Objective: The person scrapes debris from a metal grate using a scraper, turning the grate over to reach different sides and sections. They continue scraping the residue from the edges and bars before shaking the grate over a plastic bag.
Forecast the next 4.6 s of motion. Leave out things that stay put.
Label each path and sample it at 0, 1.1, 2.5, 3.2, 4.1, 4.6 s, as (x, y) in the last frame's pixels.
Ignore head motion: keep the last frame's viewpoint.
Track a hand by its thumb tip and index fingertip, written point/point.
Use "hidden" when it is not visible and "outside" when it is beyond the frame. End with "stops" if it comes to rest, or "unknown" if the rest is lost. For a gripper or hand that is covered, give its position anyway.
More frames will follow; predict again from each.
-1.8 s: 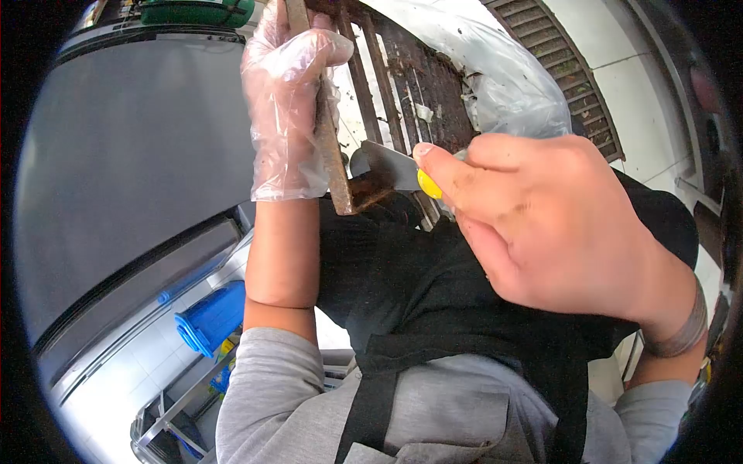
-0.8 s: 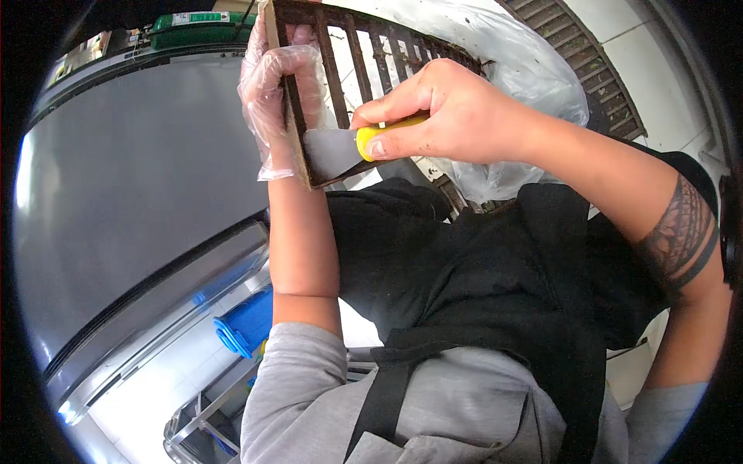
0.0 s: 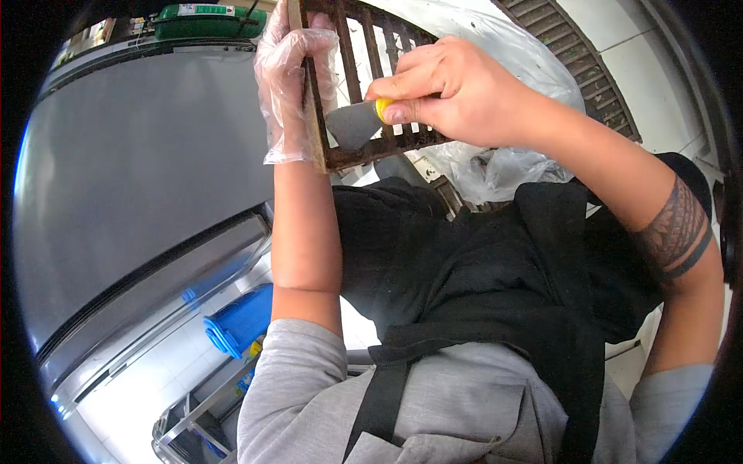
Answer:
rusty metal drain grate: (366, 67) (381, 64) (392, 66) (391, 62) (386, 57) (403, 88)
yellow-handled metal scraper: (378, 113) (392, 138) (409, 147) (403, 138) (407, 127) (400, 62)
left hand: (336, 30)/outside (344, 19)/outside (350, 23)/outside (339, 16)/outside outside outside
right hand: (391, 116)/(375, 101) (395, 141)/(383, 138) (407, 146)/(401, 151) (411, 141)/(404, 118) (398, 117)/(416, 145) (398, 51)/(409, 60)

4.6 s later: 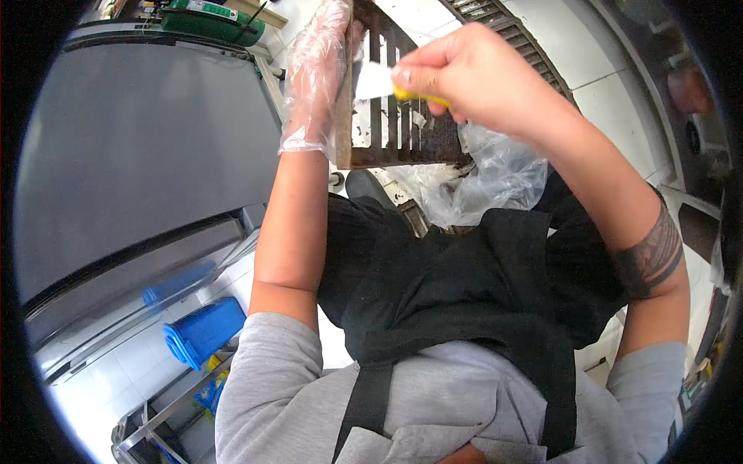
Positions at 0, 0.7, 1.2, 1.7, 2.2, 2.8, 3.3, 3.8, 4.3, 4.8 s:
rusty metal drain grate: (395, 110) (401, 99) (392, 98) (395, 105) (397, 100) (395, 106) (384, 117) (402, 94) (409, 109) (390, 111)
yellow-handled metal scraper: (398, 88) (405, 17) (389, 17) (398, 26) (399, 12) (402, 31) (397, 73) (396, 117) (419, 139) (437, 80)
left hand: outside (361, 16)/(350, 11) outside outside outside outside (361, 6)/outside outside (367, 5)/(359, 4) outside
right hand: (399, 78)/(405, 87) (413, 29)/(421, 30) (380, 27)/(383, 34) (387, 31)/(382, 38) (388, 19)/(400, 34) (391, 37)/(391, 49) (386, 85)/(395, 96) (386, 126)/(407, 143) (420, 139)/(422, 118) (434, 98)/(431, 84)

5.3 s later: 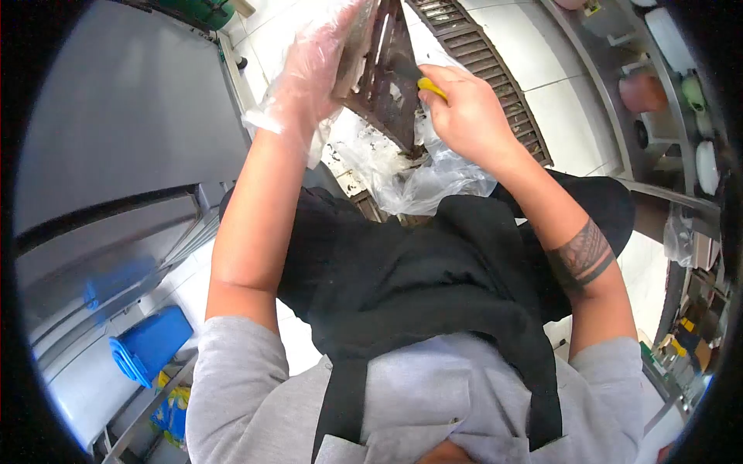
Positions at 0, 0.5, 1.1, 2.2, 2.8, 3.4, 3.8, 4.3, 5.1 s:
rusty metal drain grate: (383, 72) (385, 76) (382, 65) (391, 72) (383, 70) (394, 87) (385, 75) (370, 79) (367, 82)
yellow-handled metal scraper: (425, 84) (425, 90) (439, 81) (403, 2) (398, 89) (415, 99) (450, 56) (421, 132) (390, 134)
left hand: outside outside outside outside outside outside outside/(377, 9) (357, 1)/(360, 6) (348, 33)/outside
right hand: (425, 86)/(422, 66) (431, 94)/(434, 81) (440, 90)/(441, 90) (404, 7)/(398, 31) (391, 90)/(389, 111) (405, 93)/(413, 113) (438, 66)/(443, 73) (437, 155)/(422, 126) (400, 153)/(394, 132)

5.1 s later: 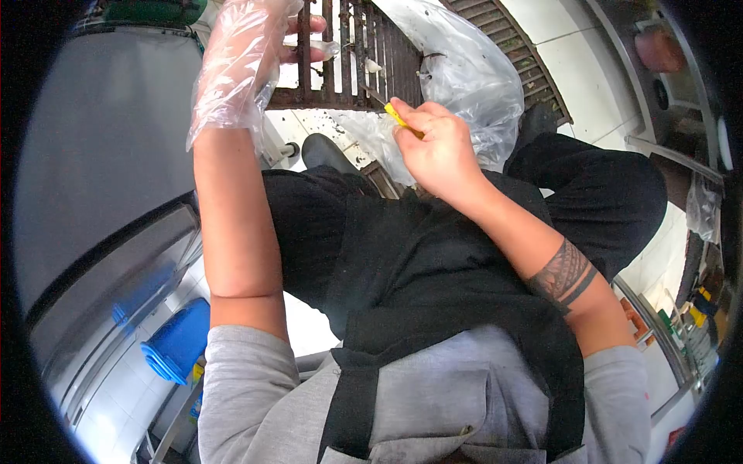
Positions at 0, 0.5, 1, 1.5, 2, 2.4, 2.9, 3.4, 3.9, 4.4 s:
rusty metal drain grate: (348, 56) (344, 60) (344, 61) (339, 62) (327, 54) (334, 56) (340, 60) (342, 65) (329, 77) (317, 80)
yellow-handled metal scraper: (390, 109) (383, 59) (388, 110) (377, 33) (377, 64) (378, 71) (383, 58) (385, 104) (376, 132) (368, 136)
left hand: (308, 2)/outside (296, 12)/outside (293, 22)/outside (294, 21)/outside (277, 23)/outside (288, 23)/outside (287, 26)/outside (284, 32)/outside (244, 24)/(269, 40) (218, 45)/(246, 29)
right hand: (404, 130)/(395, 106) (394, 73)/(385, 51) (396, 128)/(393, 103) (386, 43)/(376, 29) (390, 77)/(378, 61) (388, 80)/(382, 70) (394, 70)/(385, 54) (397, 125)/(391, 103) (388, 142)/(381, 130) (381, 145)/(375, 128)

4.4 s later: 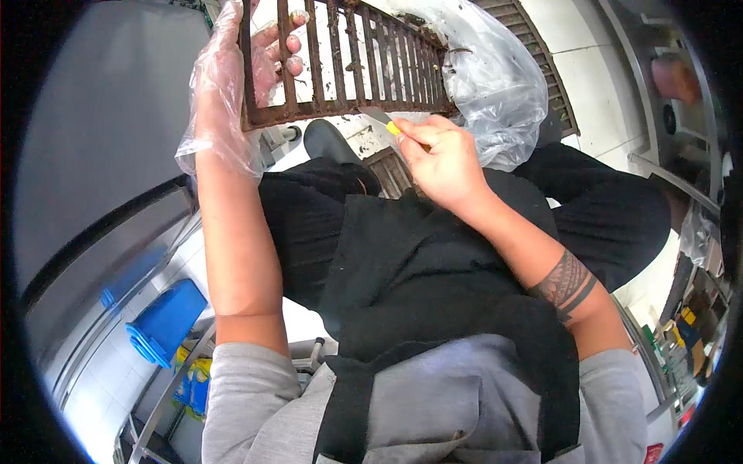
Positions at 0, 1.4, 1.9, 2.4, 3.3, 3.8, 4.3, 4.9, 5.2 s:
rusty metal drain grate: (346, 60) (346, 64) (312, 73) (303, 81) (311, 77) (326, 74) (364, 72) (386, 61) (396, 53)
yellow-handled metal scraper: (392, 128) (391, 132) (392, 133) (350, 85) (343, 27) (393, 128) (408, 122) (411, 104) (417, 96)
left hand: (240, 8)/outside (240, 6)/(273, 12) (201, 16)/(245, 13) (211, 25)/(234, 25) (235, 5)/(254, 16) outside outside outside outside
right hand: (406, 139)/(401, 120) (400, 150)/(395, 123) (399, 154)/(395, 126) (360, 93)/(361, 79) (349, 28)/(348, 23) (420, 154)/(408, 114) (431, 158)/(439, 135) (427, 138)/(438, 126) (435, 127)/(440, 119)

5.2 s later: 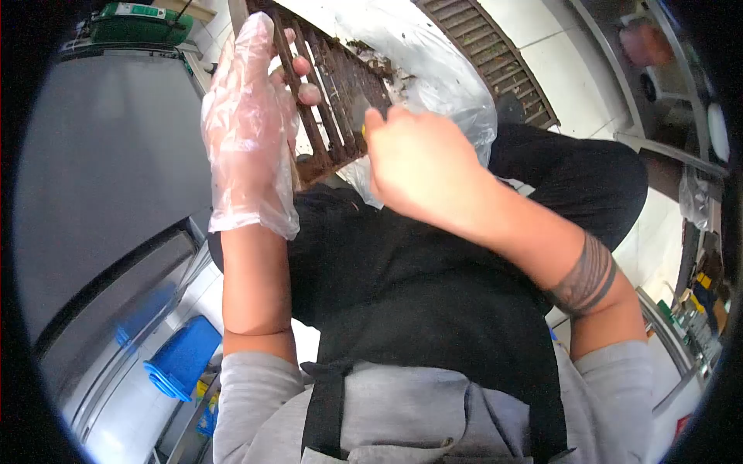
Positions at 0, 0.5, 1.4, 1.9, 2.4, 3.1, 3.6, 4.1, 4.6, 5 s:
rusty metal drain grate: (331, 99) (321, 93) (334, 119) (389, 135) (397, 103) (395, 98) (411, 93) (321, 90) (305, 82) (324, 76)
yellow-handled metal scraper: (365, 126) (350, 80) (411, 164) hidden hidden hidden hidden (416, 132) (352, 138) (380, 134)
translucent plastic bag: (435, 79) (435, 79) (435, 79) (442, 131) (421, 123) (419, 112) (418, 102) stops
left hand: (260, 15)/(273, 26) (267, 27)/(281, 30) (277, 3)/(294, 12) outside/(347, 5) outside outside outside (245, 19)/(268, 24) (239, 8)/(245, 4) (310, 7)/outside
right hand: (383, 152)/(390, 142) (375, 113)/(381, 110) (414, 161)/(426, 165) (334, 153)/(331, 155) (321, 168)/(324, 178) (282, 172)/(283, 172) (279, 229)/(276, 215) (443, 160)/(433, 145) (384, 158)/(364, 128) (395, 184)/(384, 143)

